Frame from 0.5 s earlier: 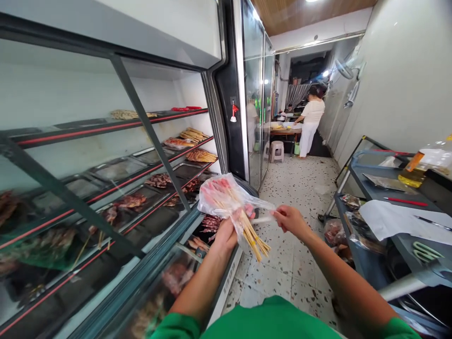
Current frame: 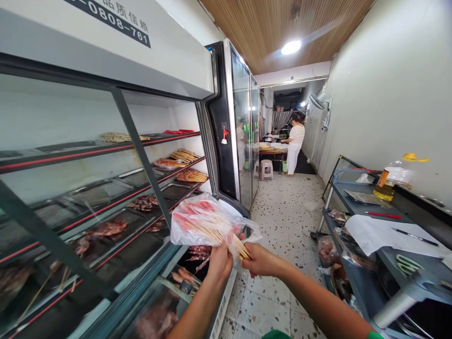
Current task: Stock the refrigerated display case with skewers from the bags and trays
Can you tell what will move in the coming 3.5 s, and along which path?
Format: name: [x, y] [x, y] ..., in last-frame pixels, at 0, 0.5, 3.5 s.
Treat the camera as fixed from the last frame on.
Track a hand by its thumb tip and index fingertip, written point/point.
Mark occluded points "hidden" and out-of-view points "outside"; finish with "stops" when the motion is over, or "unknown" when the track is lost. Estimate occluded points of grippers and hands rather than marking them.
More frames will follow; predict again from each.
thin translucent plastic bag: [208, 224] [219, 233] hidden
bunch of red-tipped bamboo skewers: [212, 229] [219, 235] hidden
left hand: [232, 231]/[231, 228] [220, 255]/[221, 244] unknown

